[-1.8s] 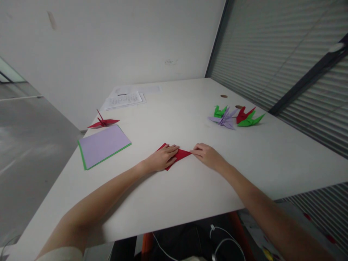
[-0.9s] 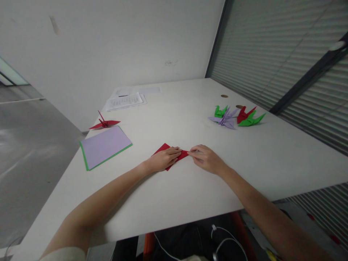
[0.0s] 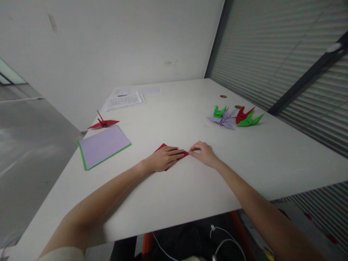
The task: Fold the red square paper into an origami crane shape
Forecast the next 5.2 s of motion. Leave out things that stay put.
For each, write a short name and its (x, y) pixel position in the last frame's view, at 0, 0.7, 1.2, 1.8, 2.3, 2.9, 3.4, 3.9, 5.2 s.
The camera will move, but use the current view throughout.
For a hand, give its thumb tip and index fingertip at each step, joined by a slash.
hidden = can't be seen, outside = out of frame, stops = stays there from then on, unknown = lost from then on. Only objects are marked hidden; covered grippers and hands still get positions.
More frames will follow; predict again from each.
partly folded red paper: (172, 155) (172, 156) (172, 156) (173, 156) (175, 156) (184, 160) (188, 158) stops
left hand: (178, 161)/(187, 155) (179, 165)/(186, 157) (178, 159)/(185, 153) (175, 156)/(181, 154) (176, 157)/(181, 154) (180, 168)/(185, 167) (181, 171)/(186, 166) (181, 172)/(185, 167) (181, 171)/(184, 168)
right hand: (189, 151)/(189, 152) (188, 152)/(190, 153) (189, 152)/(190, 153) (190, 153)/(189, 152) (190, 150)/(191, 148) (199, 147)/(199, 145) (200, 149)/(197, 142) (200, 145)/(202, 150) (202, 154)/(198, 149)

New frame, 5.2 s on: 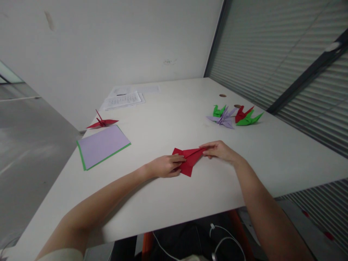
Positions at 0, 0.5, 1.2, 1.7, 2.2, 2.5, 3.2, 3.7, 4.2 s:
left hand: (181, 171)/(184, 168) (181, 170)/(186, 166) (181, 170)/(185, 167) (181, 170)/(185, 168) (181, 174)/(183, 169) (183, 174)/(182, 170) (187, 172)/(188, 165) (187, 172)/(190, 163) (186, 172)/(191, 159)
right hand: (202, 154)/(198, 149) (203, 152)/(200, 150) (205, 150)/(203, 149) (203, 149)/(206, 152) (206, 139)/(206, 144) (197, 145)/(200, 149) (199, 148)/(197, 148) (190, 159)/(187, 150) (197, 166)/(193, 147)

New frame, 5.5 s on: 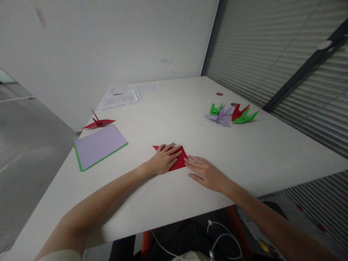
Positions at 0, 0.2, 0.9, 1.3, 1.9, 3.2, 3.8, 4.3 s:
partly folded red paper: (175, 157) (175, 157) (175, 157) (174, 157) (184, 156) stops
left hand: (177, 160)/(183, 153) (177, 159)/(183, 152) (175, 157)/(181, 148) (168, 154)/(175, 148) (169, 155)/(172, 148) (166, 151)/(166, 148) (166, 148)/(165, 149) (166, 148)/(164, 148)
right hand: (190, 174)/(182, 166) (199, 165)/(188, 161) (186, 180)/(182, 163) (188, 179)/(183, 164) (200, 168)/(194, 161) (200, 165)/(195, 161) (189, 156)/(193, 155) (190, 159)/(186, 155)

